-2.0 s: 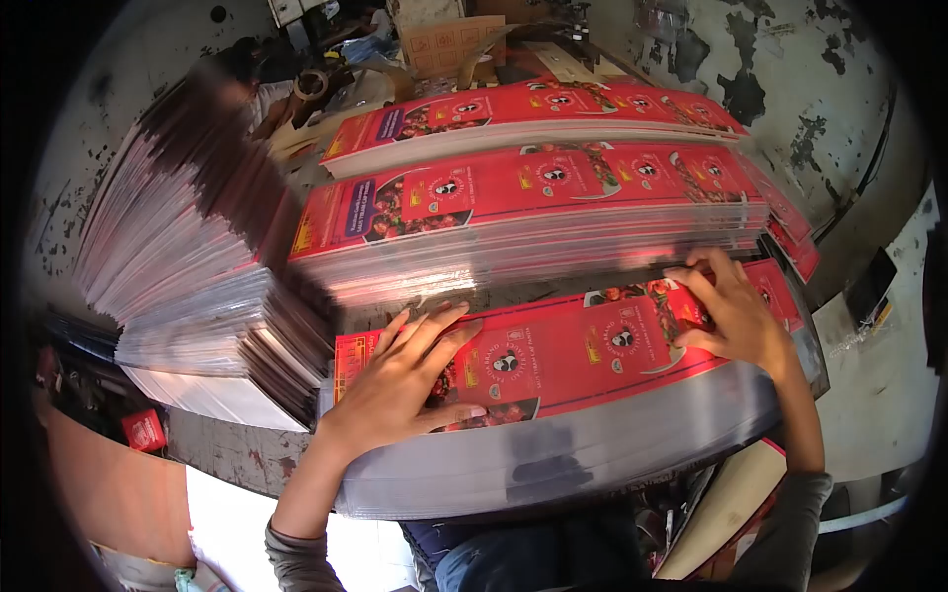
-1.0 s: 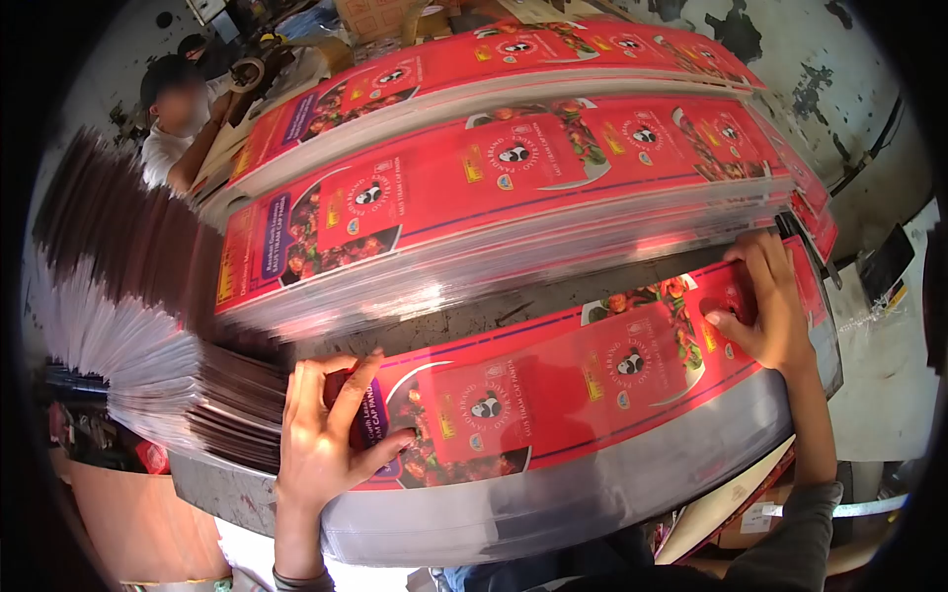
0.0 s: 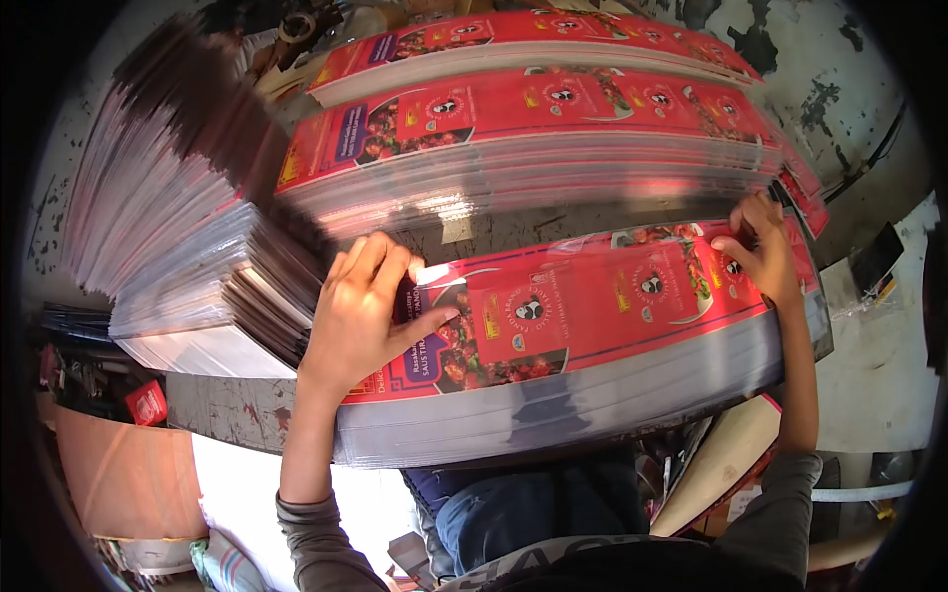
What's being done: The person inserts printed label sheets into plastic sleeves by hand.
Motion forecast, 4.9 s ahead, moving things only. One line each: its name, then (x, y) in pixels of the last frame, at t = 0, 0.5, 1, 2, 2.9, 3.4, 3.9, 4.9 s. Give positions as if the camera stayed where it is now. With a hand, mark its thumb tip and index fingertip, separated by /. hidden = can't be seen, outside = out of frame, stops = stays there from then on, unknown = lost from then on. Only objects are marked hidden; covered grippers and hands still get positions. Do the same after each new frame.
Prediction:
red label sheet in clear sleeve: (590, 300) (588, 296) (589, 297) (590, 312) (594, 305) (593, 305) (596, 304) (526, 117)
left hand: (445, 314)/(414, 277) (431, 288)/(397, 269) (422, 278)/(392, 267) (410, 268)/(393, 264) (398, 259)/(377, 256) (399, 264)/(379, 262) (396, 258)/(374, 259) (379, 243)/(368, 181)
right hand: (713, 244)/(743, 231) (722, 228)/(744, 227) (725, 229)/(741, 228) (727, 229)/(741, 227) (731, 222)/(742, 223) (732, 220)/(742, 222) (741, 215)/(749, 217) (606, 73)/(621, 64)

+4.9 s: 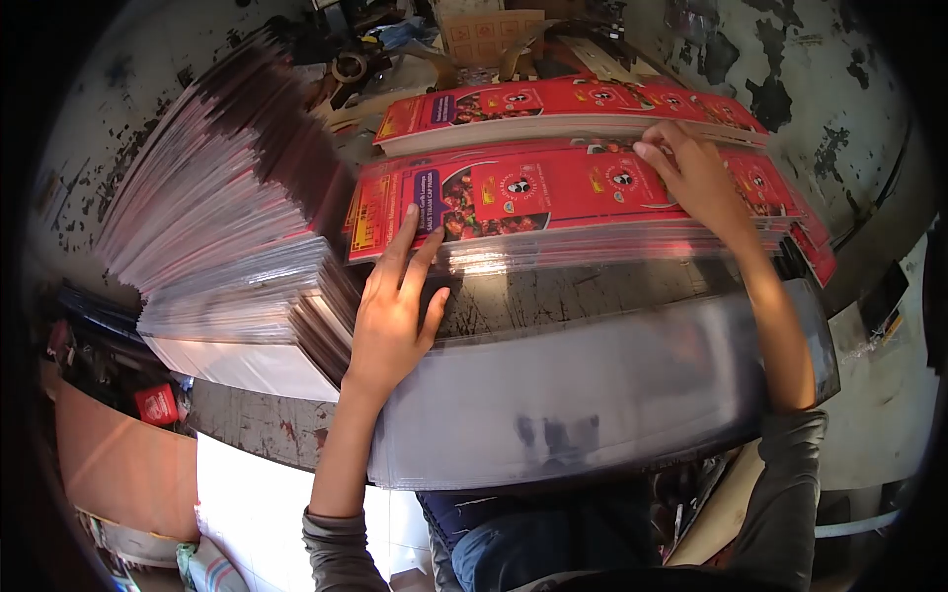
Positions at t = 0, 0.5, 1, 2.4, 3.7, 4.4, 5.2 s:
red label sheet in clear sleeve: (570, 185) (568, 155) stops
red printed label sheet: (563, 96) (563, 96) (563, 96) (602, 246) (383, 95) (406, 134) (652, 264)
left hand: (440, 289)/(437, 233) (440, 291)/(430, 225) (440, 289)/(429, 225) (519, 421)/(511, 338) (465, 349)/(499, 333) (480, 331)/(482, 323) (471, 330)/(446, 317)
right hand: (641, 149)/(653, 139) (577, 189)/(577, 146) (633, 132)/(614, 106) (618, 208)/(662, 187) outside (411, 51)/(479, 81) (686, 231)/(714, 239)

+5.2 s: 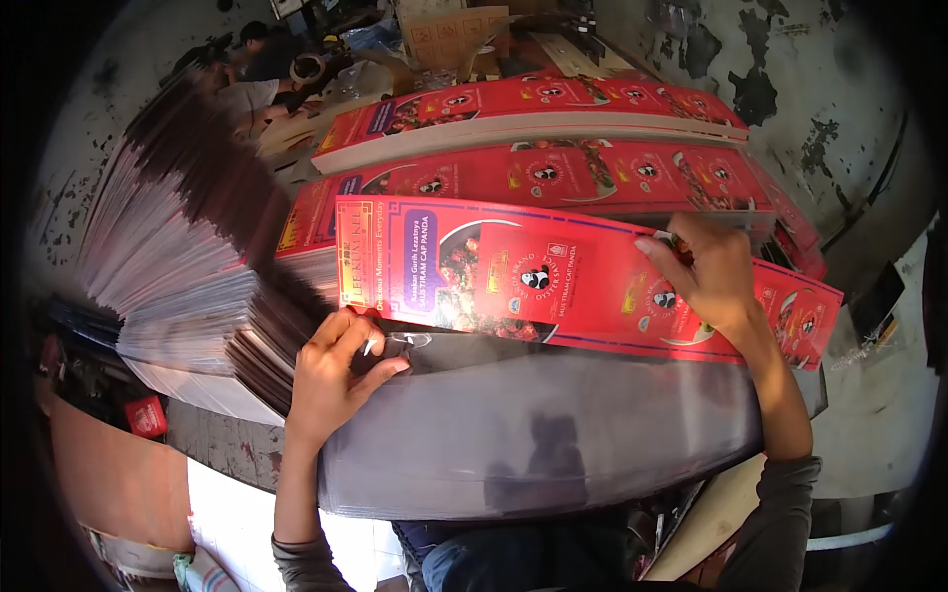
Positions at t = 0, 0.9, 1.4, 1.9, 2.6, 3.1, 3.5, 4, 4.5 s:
red printed label sheet: (600, 284) (601, 271) (612, 274) (614, 268) (622, 265) (619, 267) (618, 267) (630, 251) (625, 267)
clear plastic sleeve: (563, 422) (535, 404) (531, 408) (528, 395) (530, 382) (529, 383) (532, 386) (531, 378) (529, 379)
left hand: (400, 360)/(372, 347) (364, 324)/(346, 298) (351, 319)/(353, 300) (347, 314)/(356, 303) (341, 311)/(355, 305) (339, 309)/(354, 306) (337, 306)/(354, 293) stops
right hand: (640, 246)/(676, 252) (638, 234)/(674, 236) (645, 233)/(677, 235) (651, 230)/(682, 234) (661, 224)/(688, 226) (655, 228)/(686, 228) (655, 226)/(685, 226) (675, 212)/(701, 217) (661, 227)/(689, 223)

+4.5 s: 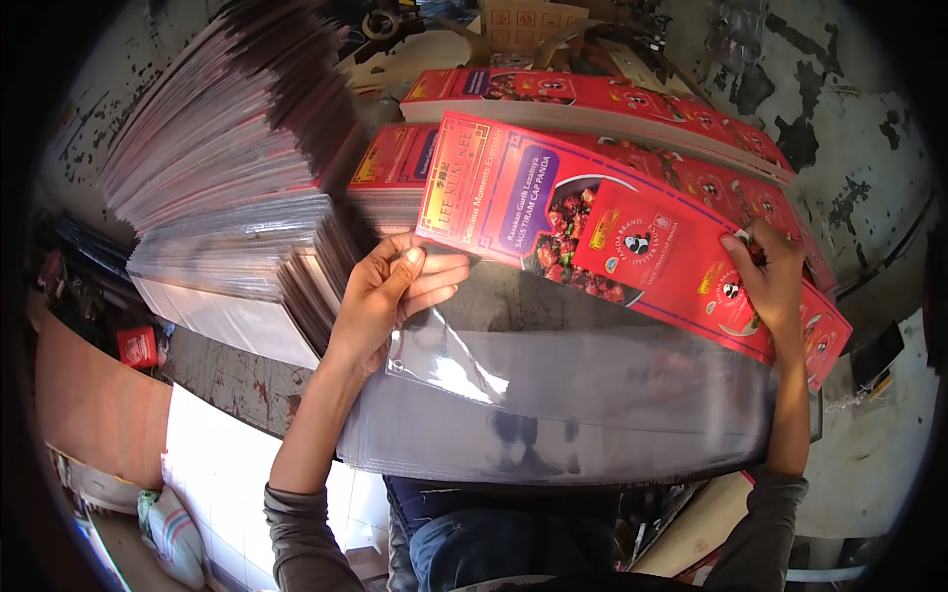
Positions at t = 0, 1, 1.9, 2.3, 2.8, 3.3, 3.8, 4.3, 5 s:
red printed label sheet: (684, 266) (684, 264) (686, 267) (684, 269) (677, 277) (653, 319) (615, 331) (620, 330) (622, 349)
clear plastic sleeve: (600, 348) (597, 348) (590, 345) (594, 342) (597, 347) (605, 363) (605, 366) (618, 360) (621, 369)
left hand: (416, 246)/(427, 244) (415, 244)/(428, 248) (414, 246)/(430, 249) (414, 244)/(431, 247) (415, 249)/(432, 245) (413, 249)/(429, 244) (496, 366)/(491, 281) (488, 347)/(480, 280) (471, 328)/(475, 283)
right hand: (722, 238)/(743, 240) (729, 237)/(749, 248) (731, 239)/(755, 253) (727, 240)/(753, 255) (720, 249)/(744, 259) (679, 319)/(707, 287) (657, 350)/(671, 286) (727, 341)/(748, 292) (736, 315)/(752, 313)

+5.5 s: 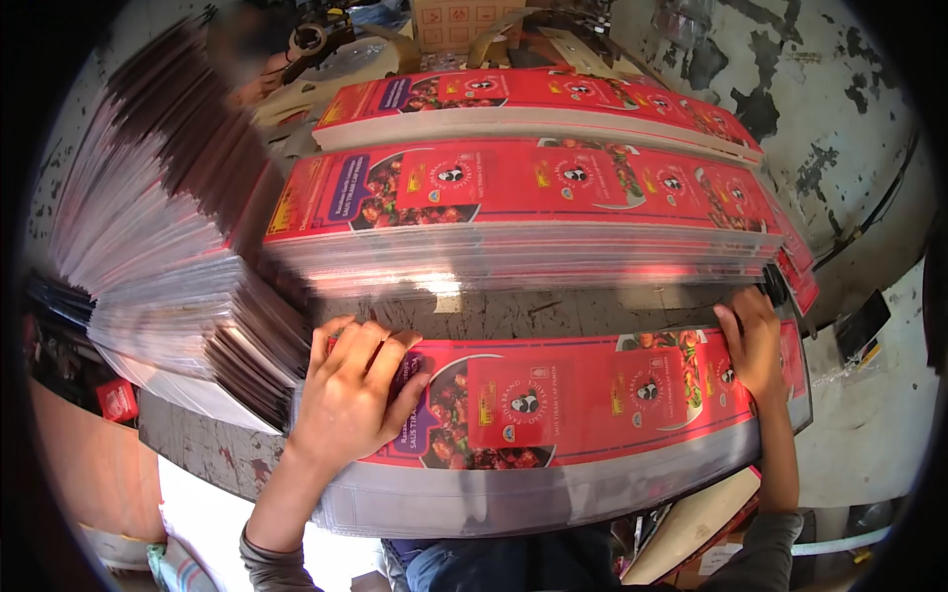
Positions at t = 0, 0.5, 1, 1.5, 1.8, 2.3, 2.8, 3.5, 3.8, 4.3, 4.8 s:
red printed label sheet: (585, 397) (588, 398) (587, 398) (591, 400) (590, 412) (590, 419) (587, 405) (630, 423) (525, 197) (521, 187) (521, 187)
clear plastic sleeve: (585, 413) (588, 414) (587, 414) (591, 411) (590, 415) (590, 419) (587, 405) (630, 423) (525, 197) (521, 187) (521, 187)
left hand: (419, 376)/(408, 343) (423, 378)/(414, 345) (417, 375)/(390, 358) (417, 367)/(390, 355) (417, 366)/(391, 356) (402, 362)/(373, 356) (391, 339)/(363, 339) (256, 267)/(226, 276) (374, 186)/(341, 131) (416, 232)/(404, 188) (406, 247)/(390, 193)
right hand: (719, 310)/(734, 317) (702, 337)/(733, 329) (699, 365)/(736, 347) (708, 351)/(734, 344) (708, 347)/(734, 342) (707, 332)/(723, 329) (746, 319)/(765, 314) (832, 253)/(832, 261) (702, 142)/(718, 145) (647, 205)/(645, 170) (626, 137)/(639, 91)

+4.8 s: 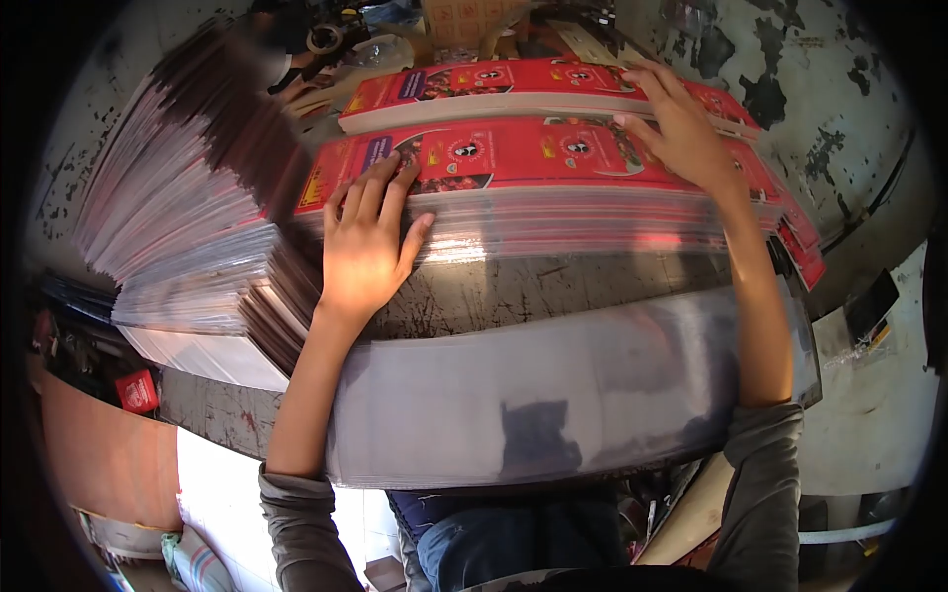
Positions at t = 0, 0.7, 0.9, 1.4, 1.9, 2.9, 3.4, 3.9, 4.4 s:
red printed label sheet: (536, 77) (534, 79) (538, 81) (545, 82) (674, 74) (567, 212) (560, 241) (556, 240) (598, 144)
right hand: (620, 114)/(630, 73) (661, 114)/(652, 83) (653, 117)/(652, 92) (683, 127)/(649, 90) (814, 191)/(798, 112) (715, 229)/(683, 167) (662, 274)/(658, 200) (659, 225)/(670, 184) (732, 174)/(751, 165)

